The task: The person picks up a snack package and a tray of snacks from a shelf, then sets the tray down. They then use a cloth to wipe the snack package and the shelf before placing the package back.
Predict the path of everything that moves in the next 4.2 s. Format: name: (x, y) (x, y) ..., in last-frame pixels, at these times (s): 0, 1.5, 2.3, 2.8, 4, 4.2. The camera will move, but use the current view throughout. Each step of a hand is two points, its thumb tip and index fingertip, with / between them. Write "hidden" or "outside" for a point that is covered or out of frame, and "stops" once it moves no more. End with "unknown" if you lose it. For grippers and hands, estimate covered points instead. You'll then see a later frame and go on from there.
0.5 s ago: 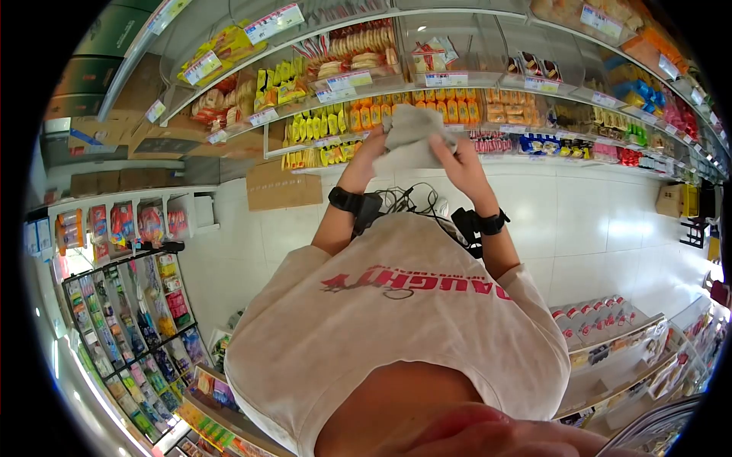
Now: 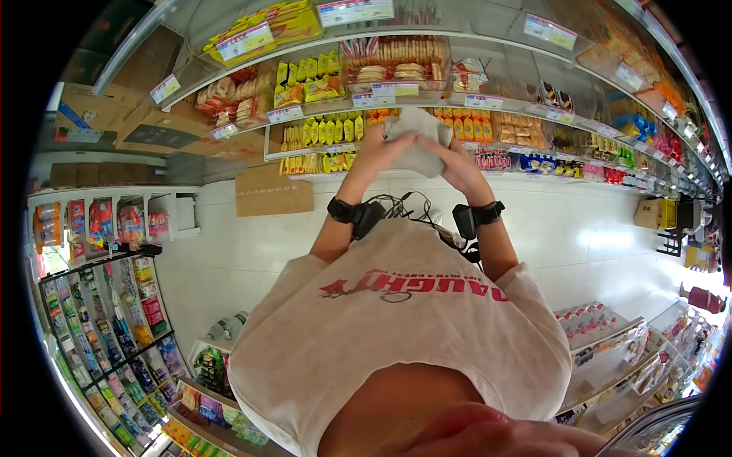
grey cloth: (416, 139) (399, 48) (414, 88) (364, 118) (431, 131) (477, 110)
red and white rice cracker packet: hidden hidden (354, 82) (331, 109) (391, 111) (404, 116)
left hand: (415, 135)/(412, 131) (385, 60)/(384, 39) (348, 67)/(351, 65) (329, 97)/(335, 95) (393, 96)/(391, 92) (408, 101)/(404, 92)
right hand: (430, 133)/(418, 128) (394, 39)/(388, 44) (431, 74)/(424, 72) (359, 107)/(359, 98) (416, 124)/(415, 114) (488, 104)/(481, 96)

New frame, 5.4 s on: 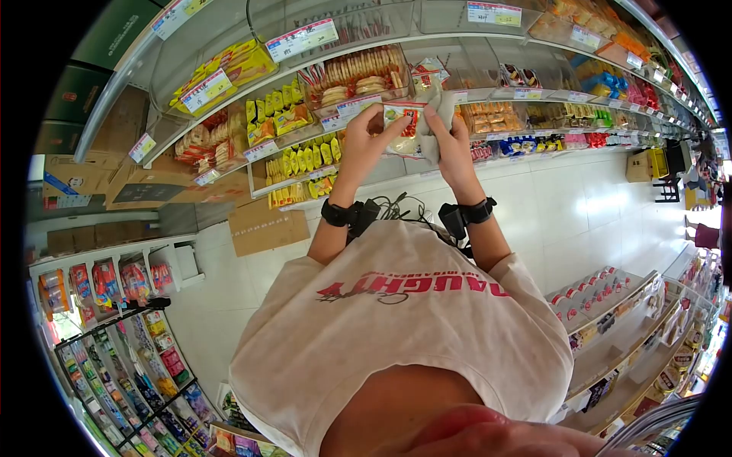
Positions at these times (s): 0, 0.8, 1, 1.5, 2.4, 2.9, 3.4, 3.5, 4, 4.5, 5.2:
grey cloth: (437, 123) (419, 99) (429, 111) (435, 112) (414, 104) (426, 118) (428, 121) (415, 125) (390, 145) (363, 133) (374, 156)
red and white rice cracker packet: (403, 128) (410, 125) (405, 132) (400, 116) (402, 114) (405, 129) (399, 133) (388, 128) (362, 142) (309, 147) (344, 143)
left hand: (405, 123)/(388, 126) (424, 118)/(422, 117) (400, 110)/(406, 113) (391, 109)/(383, 104) (408, 110)/(411, 107) (407, 115)/(413, 109) (394, 118)/(403, 104) (378, 114)/(388, 105) (347, 127)/(356, 135) (292, 147)/(298, 141) (326, 140)/(332, 140)
right hand: (432, 110)/(422, 113) (421, 106)/(414, 102) (436, 100)/(421, 107) (433, 103)/(422, 111) (407, 124)/(408, 115) (427, 107)/(415, 104) (430, 104)/(420, 106) (415, 109)/(404, 112) (382, 130)/(383, 131) (358, 124)/(356, 125) (367, 145)/(371, 147)

